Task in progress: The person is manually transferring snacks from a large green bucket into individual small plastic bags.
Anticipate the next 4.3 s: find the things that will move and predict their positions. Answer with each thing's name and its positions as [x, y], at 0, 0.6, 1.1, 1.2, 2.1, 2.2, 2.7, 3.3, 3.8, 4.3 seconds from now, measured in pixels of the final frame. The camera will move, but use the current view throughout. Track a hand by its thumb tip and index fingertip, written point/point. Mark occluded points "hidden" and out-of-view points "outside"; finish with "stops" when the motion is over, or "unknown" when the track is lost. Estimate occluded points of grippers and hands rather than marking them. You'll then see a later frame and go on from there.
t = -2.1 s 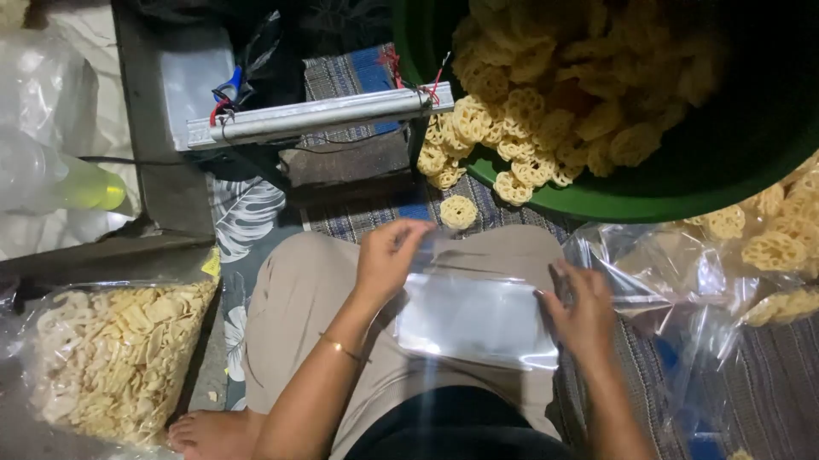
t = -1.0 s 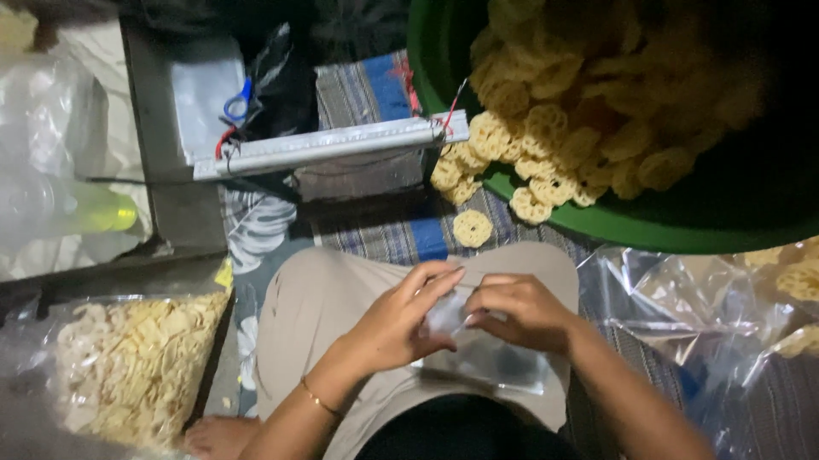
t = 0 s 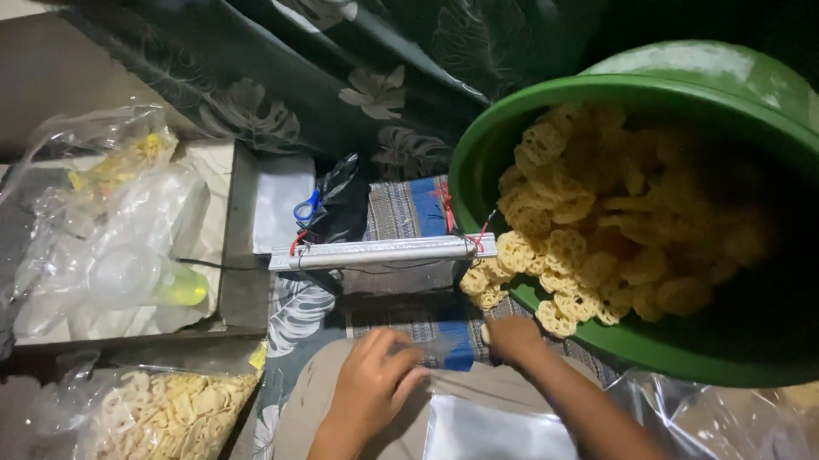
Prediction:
small clear plastic bag: [438, 348] [466, 375] [443, 357] [437, 351] [409, 345] [422, 357] [446, 396] [460, 425] outside [414, 435]
yellow wheel-shaped cracker: [486, 333] [468, 369] [439, 354] [433, 350] [428, 343] [448, 354] [446, 376] [443, 403] outside outside
small bunch of yellow wheel crackers: hidden hidden hidden [482, 287] [480, 314] [497, 318] [459, 383] [483, 417] outside [410, 429]
small bunch of yellow wheel crackers: hidden hidden hidden hidden hidden hidden [475, 317] [475, 317] [475, 317] [485, 287]
left hand: [423, 371]/[419, 357] [470, 393]/[473, 375] [445, 376]/[437, 371] [437, 370]/[432, 364] [411, 369]/[405, 366] [419, 377]/[415, 374] [450, 414]/[445, 409] [411, 451]/[438, 398] outside/[487, 444] outside/[400, 375]
right hand: [499, 358]/[495, 331] [498, 385]/[481, 356] [502, 321]/[489, 305] [484, 324]/[480, 290] [494, 319]/[495, 315] [522, 330]/[521, 319] [483, 399]/[484, 376] [506, 408]/[494, 396] outside/[494, 450] [469, 294]/[490, 308]

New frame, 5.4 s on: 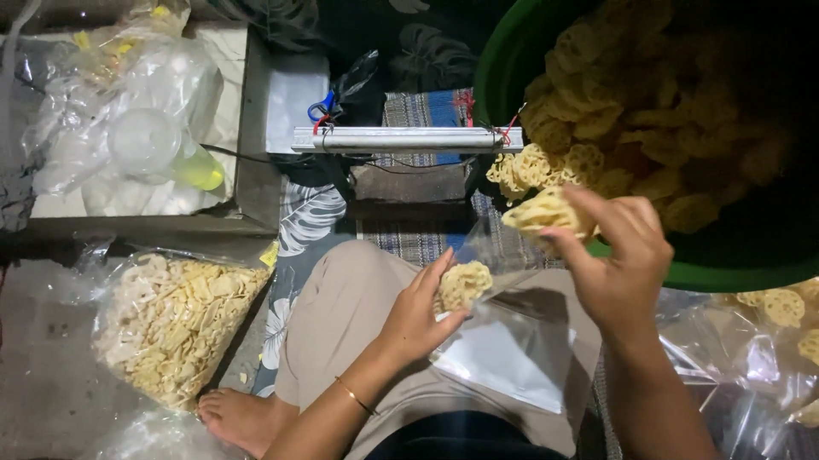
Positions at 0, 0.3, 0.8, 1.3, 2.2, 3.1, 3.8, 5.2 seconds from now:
small clear plastic bag: [471, 275] [481, 283] [499, 293] [506, 291] [493, 274] [450, 241] [429, 208] [429, 202]
yellow wheel-shaped cracker: [450, 296] [455, 301] hidden hidden hidden hidden [425, 239] [425, 232]
small bunch of yellow wheel crackers: [467, 282] [468, 289] hidden hidden hidden hidden [430, 219] [431, 214]
small bunch of yellow wheel crackers: [548, 213] [498, 266] [501, 286] [506, 291] [494, 265] [449, 232] [427, 186] [428, 181]
left hand: [467, 316]/[451, 247] [470, 327]/[463, 254] [480, 346]/[467, 245] [484, 305]/[492, 288] [453, 248]/[444, 248] [414, 233]/[415, 229] [394, 166]/[393, 166] [391, 160]/[391, 166]
right hand: [542, 230]/[567, 188] [514, 266]/[497, 232] [536, 290]/[527, 257] [531, 281]/[531, 265] [549, 250]/[553, 252] [481, 222]/[482, 227] [473, 166]/[472, 169] [472, 158]/[470, 163]

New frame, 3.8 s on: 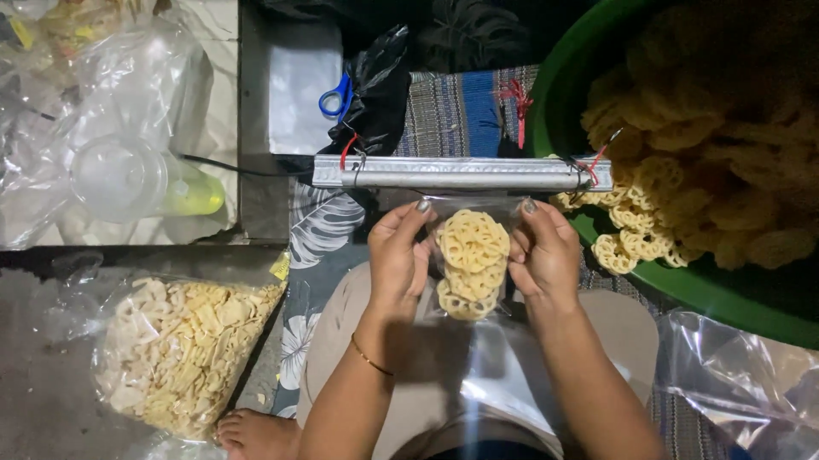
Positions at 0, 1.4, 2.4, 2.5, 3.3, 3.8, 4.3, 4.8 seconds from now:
small clear plastic bag: [471, 258] [473, 253] [570, 405] [588, 407] hidden hidden hidden hidden
stack of flat clear plastic bags: [514, 377] [514, 377] [514, 377] [514, 377] [514, 377] [519, 381] [542, 443] [507, 450]
small bunch of yellow wheel crackers: [472, 239] [474, 235] [568, 410] [584, 410] hidden hidden hidden hidden
left hand: [428, 206]/[426, 204] [425, 201]/[424, 206] outside/[523, 339] [607, 445]/[578, 375] [548, 375]/[540, 349] [520, 451]/[520, 407] outside outside
right hand: [527, 204]/[525, 207] [527, 197]/[525, 202] outside/[608, 330] [597, 459]/[594, 361] [602, 397]/[621, 352] [587, 451]/[597, 404] outside outside

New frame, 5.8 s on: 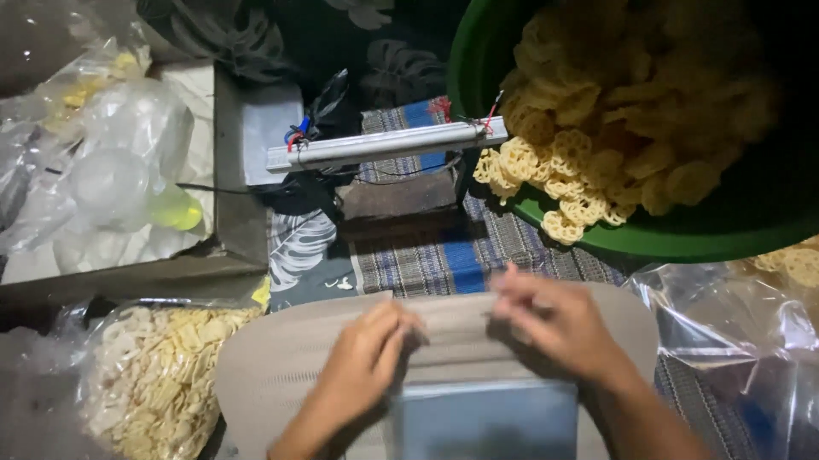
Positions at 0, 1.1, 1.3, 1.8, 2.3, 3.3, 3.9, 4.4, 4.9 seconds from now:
small clear plastic bag: [454, 319] [430, 248] [442, 257] [444, 262] [435, 255] [433, 247] [430, 255] [422, 249] [422, 250]
yellow wheel-shaped cracker: hidden hidden hidden hidden [484, 186] [519, 199] [433, 220] [412, 225] [418, 232]
left hand: [401, 336]/[418, 337] [421, 252]/[416, 234] [443, 270]/[453, 252] [439, 281]/[431, 283] [414, 265]/[421, 262] [415, 261]/[419, 255] stops
right hand: [503, 315]/[494, 286] [449, 240]/[439, 242] [455, 254]/[447, 259] [456, 265]/[443, 260] [500, 181]/[488, 176] [498, 217]/[507, 193] [425, 221]/[439, 201] [430, 227]/[412, 209] [454, 225]/[429, 215]

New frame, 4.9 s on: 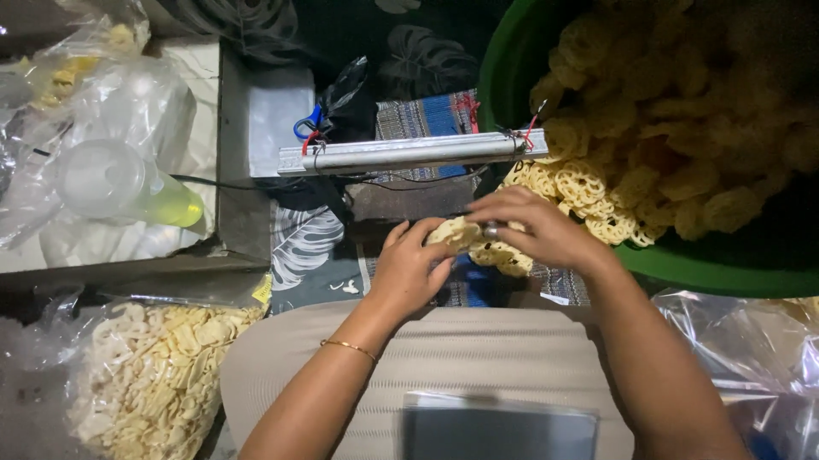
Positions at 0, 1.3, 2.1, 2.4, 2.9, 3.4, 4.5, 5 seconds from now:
small clear plastic bag: [457, 256] [454, 251] [456, 246] [454, 256] [463, 257] [471, 258] [427, 252] [445, 281]
yellow wheel-shaped cracker: [453, 235] [449, 238] hidden hidden hidden [448, 269] [424, 293] [431, 318]
small bunch of yellow wheel crackers: hidden [507, 224] [459, 238] [453, 251] [478, 247] [501, 242] [428, 244] [448, 268]
small bunch of yellow wheel crackers: hidden hidden hidden hidden hidden hidden [545, 245] [581, 186]
left hand: [450, 261]/[454, 255] [444, 264]/[450, 259] [452, 271]/[456, 266] [454, 281]/[461, 276] [459, 287]/[465, 281] [436, 291]/[434, 255] [427, 273]/[422, 197] [444, 298]/[454, 224]
right hand: [495, 230]/[467, 218] [528, 236]/[515, 211] [492, 237]/[461, 219] [479, 254]/[455, 242] [473, 280]/[470, 277] [524, 231]/[498, 217] [503, 245]/[498, 236] [587, 200]/[597, 165]

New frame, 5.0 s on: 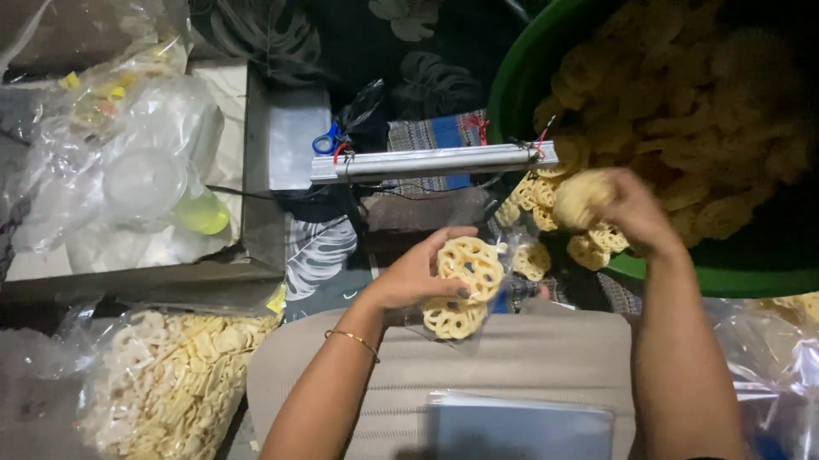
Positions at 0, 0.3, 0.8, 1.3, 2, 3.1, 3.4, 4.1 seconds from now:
small clear plastic bag: [466, 281] [467, 277] [472, 253] [476, 261] [487, 256] [505, 390] [502, 380] [464, 271]
yellow wheel-shaped cracker: [453, 316] [457, 314] [458, 299] hidden hidden hidden hidden [463, 312]
small bunch of yellow wheel crackers: [584, 199] [592, 197] [662, 165] [527, 212] [494, 250] [504, 386] [502, 379] [464, 265]
left hand: [467, 295]/[473, 229] [470, 288]/[475, 241] [469, 289]/[472, 214] [476, 303]/[476, 219] [479, 288]/[473, 218] [476, 378]/[484, 344] [478, 376]/[476, 359] [404, 221]/[406, 215]
right hand: [589, 212]/[597, 180] [610, 196]/[615, 172] [677, 179]/[703, 145] [527, 224]/[540, 195] [525, 235]/[508, 225] [534, 385]/[537, 370] [557, 377]/[550, 375] [525, 212]/[545, 237]

